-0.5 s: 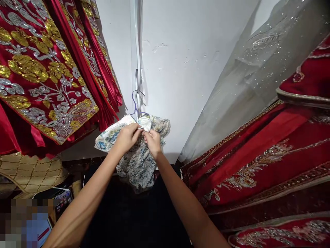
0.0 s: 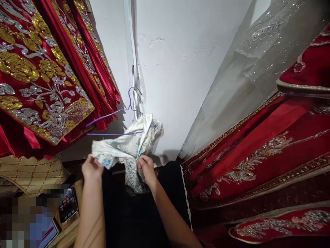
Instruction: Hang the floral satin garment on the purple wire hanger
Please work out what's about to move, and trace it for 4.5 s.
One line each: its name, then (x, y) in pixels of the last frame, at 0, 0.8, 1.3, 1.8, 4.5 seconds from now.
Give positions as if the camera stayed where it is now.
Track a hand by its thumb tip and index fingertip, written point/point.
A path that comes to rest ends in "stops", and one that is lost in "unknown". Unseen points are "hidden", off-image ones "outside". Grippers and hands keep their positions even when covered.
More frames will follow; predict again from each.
floral satin garment: (132, 150) (145, 170) (143, 167) (128, 162) (139, 151)
left hand: (94, 148)/(96, 152) (145, 147)/(147, 146) (135, 162)/(130, 168) (97, 148)/(95, 146) (113, 121)/(113, 120)
right hand: (139, 161)/(140, 165) (143, 161)/(139, 160) (146, 143)/(143, 132) (145, 142)/(142, 141) unknown

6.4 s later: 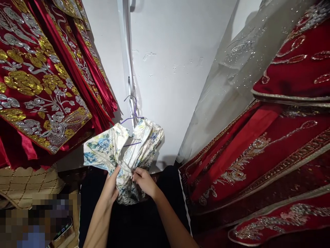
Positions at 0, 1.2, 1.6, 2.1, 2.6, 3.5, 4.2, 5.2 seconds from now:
floral satin garment: (128, 157) (129, 152) (132, 158) (144, 156) (144, 166) (134, 172) (136, 168) (145, 160)
purple wire hanger: (132, 122) (132, 122) (132, 122) (132, 122) (132, 122) (132, 122) (132, 122) (146, 119)
left hand: (121, 165)/(119, 161) (137, 171)/(138, 171) (125, 125)/(126, 124) (124, 160)/(122, 163) (139, 149)/(140, 149) (114, 171)/(108, 178) (107, 150)/(106, 138) (119, 129)/(116, 134)
right hand: (132, 175)/(134, 180) (139, 123)/(137, 128) (137, 134)/(138, 140) (152, 157)/(152, 161) (144, 153)/(135, 161) (148, 147)/(144, 144) (153, 150)/(151, 149) (169, 138)/(169, 125)

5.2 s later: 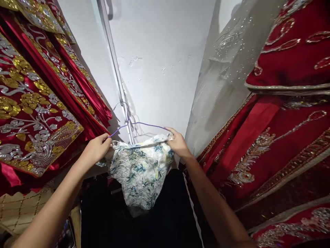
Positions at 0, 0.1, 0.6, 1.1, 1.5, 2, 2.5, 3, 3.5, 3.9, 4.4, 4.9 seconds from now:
floral satin garment: (141, 171) (140, 171) (138, 169) (136, 168) (138, 163) (95, 205) (122, 173) (135, 167) (126, 164) (126, 164) (128, 165) (127, 169)
purple wire hanger: (133, 129) (131, 131) (125, 127) (123, 126) (122, 120) (69, 186) (99, 130) (118, 134) (113, 132) stops
left hand: (110, 140)/(109, 146) (111, 139)/(110, 142) (109, 139)/(111, 128) (114, 128)/(113, 118) (120, 140)/(125, 135) unknown
right hand: (165, 143)/(164, 129) (166, 141)/(161, 136) unknown

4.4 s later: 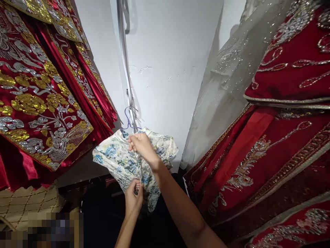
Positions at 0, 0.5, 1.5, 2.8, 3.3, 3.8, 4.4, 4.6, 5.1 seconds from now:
floral satin garment: (134, 164) (136, 166) (145, 190) (135, 177) (144, 166) (144, 166) (121, 205) (117, 203) (132, 158)
purple wire hanger: (129, 127) (129, 127) (129, 127) (137, 133) (127, 127) (126, 126) (107, 168) (105, 164) (141, 124)
left hand: (143, 183)/(142, 187) (130, 138)/(130, 138) (142, 165)/(144, 154) (110, 149)/(112, 143) (102, 138)/(102, 137) (109, 139)/(106, 139) (110, 138)/(129, 150) (120, 138)/(129, 142) (112, 167)/(114, 164)
right hand: (130, 140)/(128, 145) (135, 141)/(135, 148) (150, 158)/(140, 171) (157, 151)/(157, 134) (163, 132)/(157, 135) (180, 125)/(164, 127) (134, 178)/(133, 149) (141, 168)/(142, 145) (164, 144)/(164, 127)

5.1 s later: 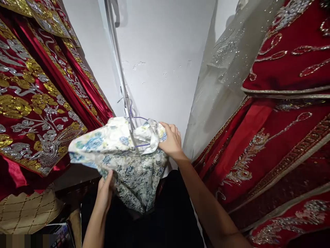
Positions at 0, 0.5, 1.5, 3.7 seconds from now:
floral satin garment: (129, 158) (126, 165) (132, 161) (145, 174)
left hand: (109, 169)/(112, 165) (123, 180)/(122, 177) (148, 181)/(148, 184) (119, 178)/(120, 178)
right hand: (161, 142)/(161, 125) (136, 175)/(136, 182) (137, 134)/(134, 139) (154, 140)/(153, 142)

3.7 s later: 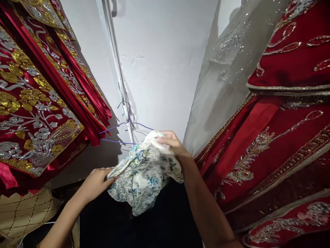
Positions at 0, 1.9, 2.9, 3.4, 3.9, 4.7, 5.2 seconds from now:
floral satin garment: (143, 174) (138, 167) (130, 181) (122, 163) (117, 182) (132, 159) (127, 172)
purple wire hanger: (129, 129) (127, 126) (109, 134) (122, 112) (122, 128) stops
left hand: (118, 176)/(118, 177) (103, 144)/(106, 144) (124, 154)/(115, 135) (104, 114)/(114, 110) unknown
right hand: (153, 139)/(152, 140) (164, 133)/(158, 136) outside/(125, 230) (173, 162)/(164, 166) (137, 181)/(137, 188) (136, 160)/(133, 165) (130, 143)/(127, 149)

